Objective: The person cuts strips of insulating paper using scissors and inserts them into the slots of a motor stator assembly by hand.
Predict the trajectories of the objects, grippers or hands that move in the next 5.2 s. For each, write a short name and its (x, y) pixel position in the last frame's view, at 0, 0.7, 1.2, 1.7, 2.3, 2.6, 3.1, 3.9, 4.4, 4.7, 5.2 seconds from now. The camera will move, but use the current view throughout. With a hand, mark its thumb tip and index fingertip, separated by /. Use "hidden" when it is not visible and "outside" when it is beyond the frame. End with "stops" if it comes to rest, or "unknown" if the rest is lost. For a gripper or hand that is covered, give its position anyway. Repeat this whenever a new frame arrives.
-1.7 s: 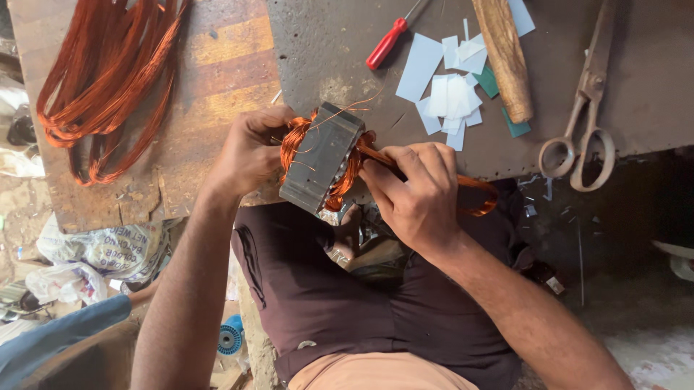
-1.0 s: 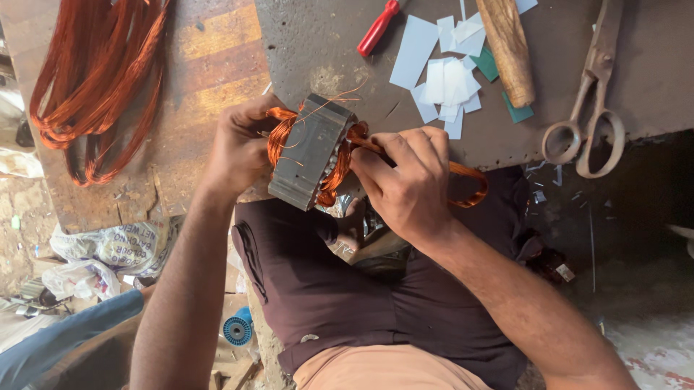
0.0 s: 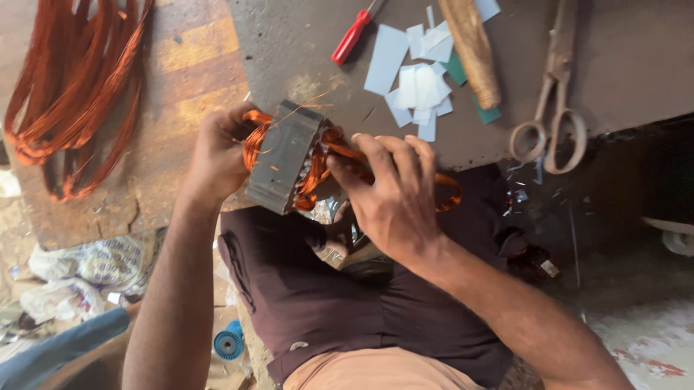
white insulating paper strip: (427, 128) (438, 129) (451, 145) (428, 129) (461, 156) (405, 230) hidden hidden hidden hidden (320, 153)
left hand: (285, 135)/(279, 134) (254, 154)/(233, 128) (371, 264)/(364, 257) (424, 282)/(422, 272) (398, 261)/(395, 250) (398, 242)/(402, 219) (371, 274)/(364, 266) (259, 141)/(254, 114) (281, 136)/(279, 132) (281, 139)/(275, 130) (277, 137)/(266, 137)
right hand: (347, 181)/(333, 162) (429, 174)/(433, 144) (460, 155)/(456, 140) (431, 184)/(426, 129) (468, 173)/(474, 161) (422, 240)/(423, 223) (380, 272)/(385, 260) (338, 170)/(339, 166) (338, 165)/(339, 160) (342, 166)/(339, 156) (350, 192)/(331, 161)

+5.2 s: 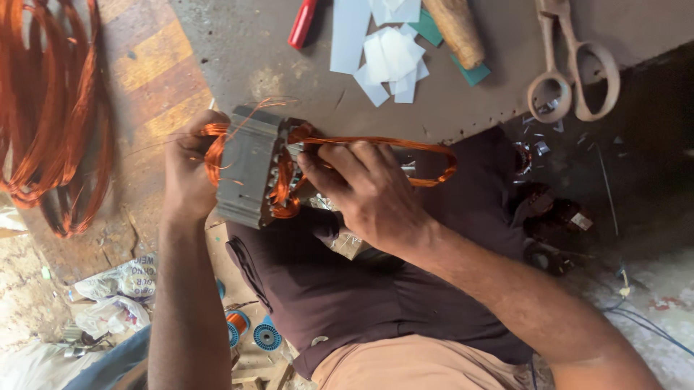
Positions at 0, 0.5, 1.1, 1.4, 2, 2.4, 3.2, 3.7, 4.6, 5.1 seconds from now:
motor stator with copper windings: (252, 166) (249, 166) (269, 166) (268, 155) (284, 161) (285, 165) (282, 164) (284, 166) (280, 166) (293, 170)
left hand: (247, 140)/(236, 142) (248, 136)/(241, 132) (77, 148)/(81, 141) (193, 151)/(197, 135) (245, 162)/(255, 145) (258, 168)/(265, 151) (261, 172)/(267, 146) (256, 168)/(271, 144) (268, 166)/(269, 139) (281, 152)/(286, 130)
right hand: (333, 186)/(304, 157) (328, 188)/(303, 154) (279, 198)/(279, 181) (314, 154)/(307, 155) (337, 176)/(331, 164) (338, 176)/(330, 164) (335, 174)/(330, 160) (334, 172)/(335, 163) (329, 171)/(334, 164) (337, 197)/(332, 189)

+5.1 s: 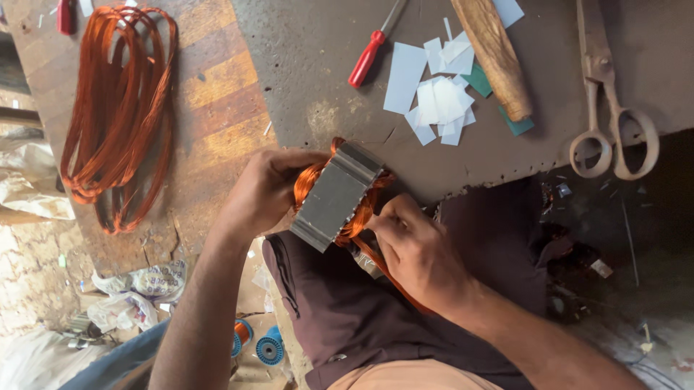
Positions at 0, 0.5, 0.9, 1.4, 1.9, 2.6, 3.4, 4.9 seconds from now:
white insulating paper strip: (451, 133) (451, 133) (451, 133) (442, 210) (406, 274) hidden hidden (371, 225)
left hand: (327, 181)/(334, 161) (323, 177)/(334, 157) (322, 177)/(329, 157) (304, 270)/(307, 263) (402, 284)/(409, 263) (223, 235)/(226, 232) (269, 206)/(267, 201) (327, 173)/(331, 159)
right hand: (375, 230)/(371, 222) (461, 252)/(455, 239) (479, 192)/(482, 173) (462, 216)/(468, 203) (421, 287)/(423, 267) (384, 220)/(387, 211) (383, 217)/(387, 210) (378, 215)/(386, 211)

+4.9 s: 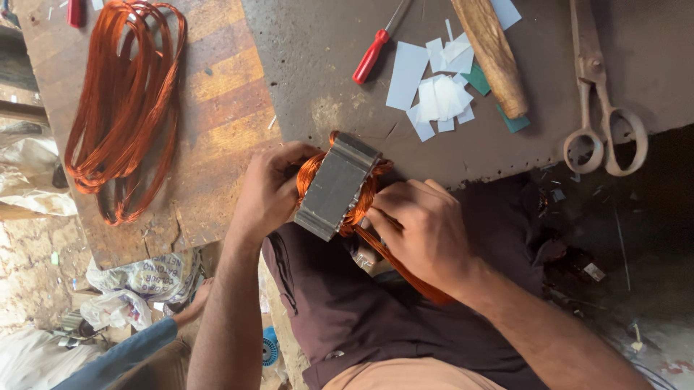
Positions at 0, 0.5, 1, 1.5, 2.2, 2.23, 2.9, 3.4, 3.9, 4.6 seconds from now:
motor stator with copper windings: (336, 186) (338, 184) (330, 183) (329, 167) (304, 176) (301, 182) (312, 203) (310, 197) (311, 182) (315, 178)
left hand: (322, 171)/(326, 157) (326, 170)/(330, 157) (324, 166)/(325, 156) (372, 149)/(325, 99) (302, 183)/(238, 153) (306, 195)/(240, 161) (301, 177)/(321, 145) (257, 141)/(256, 88) (591, 153)/(561, 150) (558, 141)/(515, 134)
right hand: (372, 212)/(380, 208) (386, 221)/(376, 206) (380, 229)/(365, 207) (462, 247)/(451, 252) (540, 252)/(527, 236) (544, 247)/(534, 231) (544, 219)/(544, 203) (560, 231)/(562, 222) (598, 208)/(605, 197) (493, 227)/(467, 206)

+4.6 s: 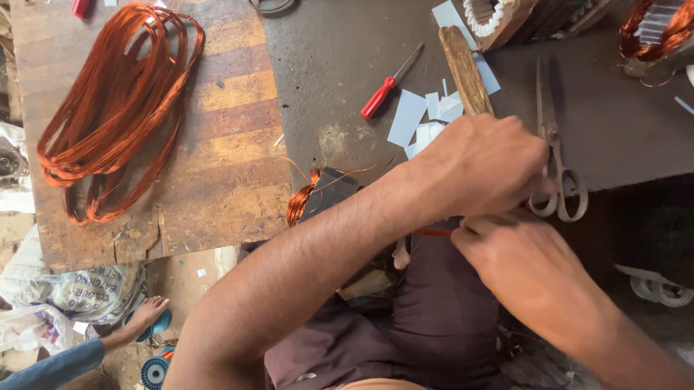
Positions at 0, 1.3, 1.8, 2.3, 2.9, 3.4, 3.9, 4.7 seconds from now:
motor stator with copper windings: (329, 193) (323, 212) (332, 217) (325, 213) (324, 215) (324, 217) (320, 216) (315, 213)
left hand: (538, 184)/(503, 175) (298, 178)/(308, 174) (332, 217)/(330, 214) (320, 206)/(325, 190) (308, 199)/(305, 195) (308, 196)/(306, 183) (293, 210)/(302, 184) (302, 227)/(304, 187)
right hand: (481, 252)/(459, 233) (366, 229)/(364, 228) (371, 237)/(370, 232) (362, 223)/(367, 224) (360, 224)/(366, 222) (359, 224)/(367, 215) (367, 216)/(382, 220) (364, 215)/(370, 203)

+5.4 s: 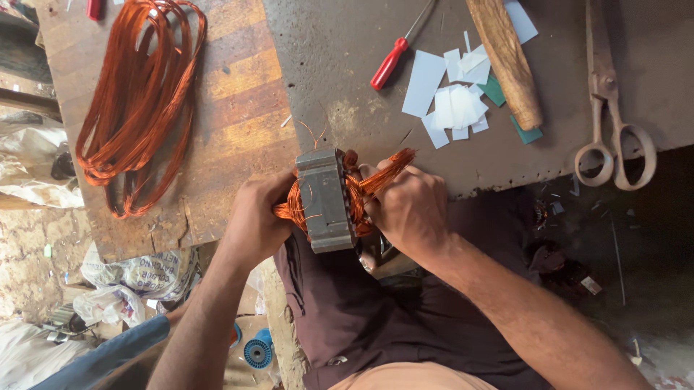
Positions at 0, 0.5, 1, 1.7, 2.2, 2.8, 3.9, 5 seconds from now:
motor stator with copper windings: (326, 200) (321, 197) (337, 177) (330, 180) (328, 178) (330, 180) (329, 181) (329, 186)
left hand: (302, 211)/(310, 167) (296, 210)/(297, 184) (291, 171)/(286, 138) (290, 182)/(315, 151) (293, 185)/(316, 159) (298, 188)/(327, 167) (309, 186)/(328, 168) (319, 189)/(328, 168)
right hand: (360, 188)/(374, 184) (332, 249)/(333, 222) (402, 179)/(407, 160) (385, 171)/(383, 151) (380, 175)/(384, 160) (399, 171)/(399, 160) (381, 190)/(374, 180) (376, 190)/(378, 186)

